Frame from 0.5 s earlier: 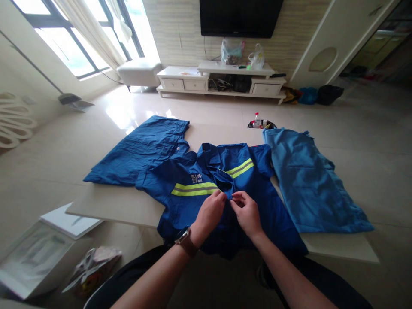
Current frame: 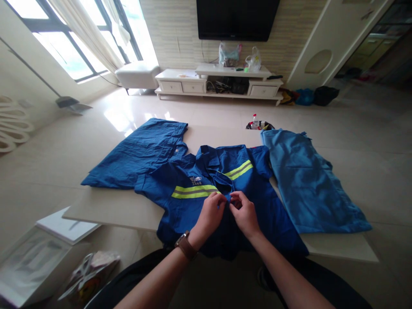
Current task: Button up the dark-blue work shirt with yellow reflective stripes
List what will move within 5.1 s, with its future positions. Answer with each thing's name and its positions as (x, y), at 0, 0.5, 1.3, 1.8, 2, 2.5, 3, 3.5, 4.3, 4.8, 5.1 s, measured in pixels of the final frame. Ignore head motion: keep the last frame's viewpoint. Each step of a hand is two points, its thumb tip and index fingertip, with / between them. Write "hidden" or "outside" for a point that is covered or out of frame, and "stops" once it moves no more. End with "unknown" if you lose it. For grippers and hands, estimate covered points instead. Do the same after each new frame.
left hand: (223, 203)/(227, 204) (227, 207)/(226, 203) (224, 209)/(223, 203) (223, 213)/(225, 202) (228, 211)/(226, 203) (224, 213)/(227, 203) (220, 211)/(219, 205) (215, 210)/(214, 216) (214, 200)/(211, 197) (214, 194)/(213, 193) (213, 196)/(213, 195)
right hand: (230, 203)/(229, 196) (230, 205)/(226, 197) (228, 204)/(227, 199) (228, 200)/(231, 200) (229, 200)/(231, 202) (230, 203)/(230, 202) (236, 210)/(227, 203) (227, 208)/(225, 206) (228, 210)/(229, 210) (229, 211)/(229, 205) (229, 210)/(232, 208)

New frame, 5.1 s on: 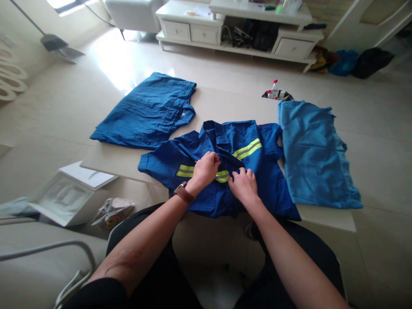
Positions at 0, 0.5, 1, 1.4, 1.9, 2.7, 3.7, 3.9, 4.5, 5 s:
left hand: (218, 163)/(218, 162) (218, 165)/(217, 165) (220, 165)/(220, 164) (224, 165)/(225, 165) (223, 165)/(226, 165) (222, 166)/(225, 168) (230, 169)/(232, 167) (227, 168)/(230, 167) (230, 167)/(231, 167) (228, 170)/(230, 165)
right hand: (231, 177)/(234, 177) (234, 174)/(235, 175) (232, 167)/(235, 166) (231, 165)/(232, 162) (230, 165)/(235, 163) (235, 167)/(234, 166) (230, 168)/(231, 165) (230, 167)/(230, 166) (234, 163)/(232, 164) (232, 165)/(233, 166)

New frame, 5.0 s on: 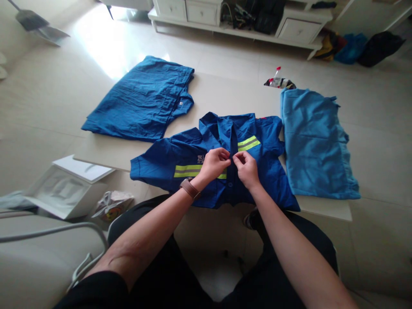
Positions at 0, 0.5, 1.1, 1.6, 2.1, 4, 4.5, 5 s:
dark-blue work shirt with yellow reflective stripes: (229, 163) (229, 164) (221, 168) (218, 170) (210, 169) (235, 158) (237, 150) (232, 166)
left hand: (229, 162)/(230, 157) (225, 164)/(225, 165) (192, 147)/(181, 141) (188, 154)/(185, 155) (176, 150)/(177, 152) (185, 181)/(181, 181) (168, 152)/(169, 148) (165, 187)/(163, 184)
right hand: (233, 156)/(234, 158) (233, 158)/(235, 161) (241, 159)/(240, 157) (263, 135)/(262, 126) (269, 135)/(267, 133) (270, 201)/(277, 199) unknown

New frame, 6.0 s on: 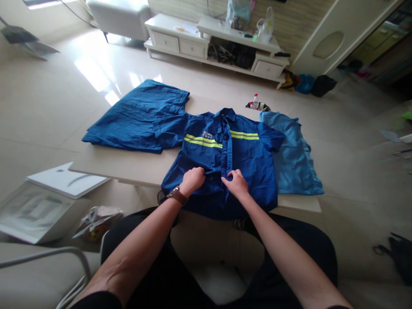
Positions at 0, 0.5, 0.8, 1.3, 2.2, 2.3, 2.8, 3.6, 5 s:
left hand: (204, 176)/(203, 177) (210, 175)/(212, 173) (216, 180)/(213, 181) (224, 184)/(221, 181) (222, 182)/(219, 185) (222, 182)/(219, 186) (224, 174)/(222, 174) (223, 180)/(227, 177) (213, 158)/(211, 155)
right hand: (224, 178)/(228, 178) (229, 181)/(228, 181) (229, 176)/(228, 178) (230, 184)/(220, 182) (236, 179)/(232, 175) (236, 179)/(233, 175) (232, 178)/(230, 177) (229, 178)/(228, 179) (236, 174)/(238, 176)

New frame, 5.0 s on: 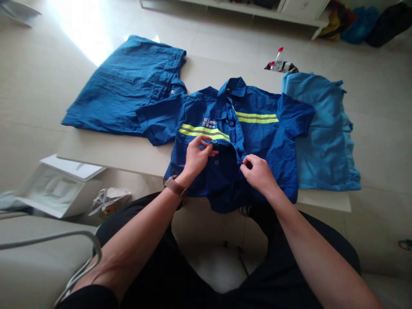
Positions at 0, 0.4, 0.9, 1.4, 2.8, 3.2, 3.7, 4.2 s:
left hand: (213, 144)/(212, 140) (215, 166)/(215, 163) (221, 164)/(222, 165) (229, 164)/(232, 164) (232, 168)/(229, 157) (226, 159)/(223, 145) (225, 175)/(228, 177) (226, 163)/(223, 154)
right hand: (243, 165)/(245, 168) (241, 168)/(239, 167) (239, 168)/(235, 167) (237, 168)/(234, 167) (236, 164)/(237, 166) (236, 167)/(236, 170) (231, 164)/(228, 162) (233, 163)/(231, 158)

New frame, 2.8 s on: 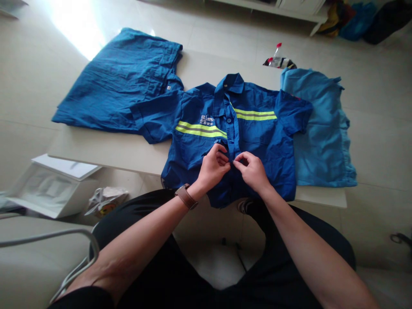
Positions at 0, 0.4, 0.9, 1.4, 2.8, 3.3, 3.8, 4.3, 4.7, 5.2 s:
left hand: (230, 165)/(226, 155) (223, 156)/(220, 142) (222, 173)/(226, 174) (224, 161)/(220, 152) (204, 135)/(205, 133) (216, 160)/(212, 158) (221, 159)/(222, 158) (226, 157)/(229, 156) (232, 156)/(232, 157) (228, 157)/(227, 156)
right hand: (234, 161)/(234, 164) (234, 165)/(234, 167) (229, 162)/(225, 159) (230, 160)/(228, 155) (239, 151)/(240, 152) (236, 155)/(237, 156) (233, 157)/(234, 158) (231, 156)/(230, 159) (232, 158)/(232, 159) (231, 156)/(234, 158)

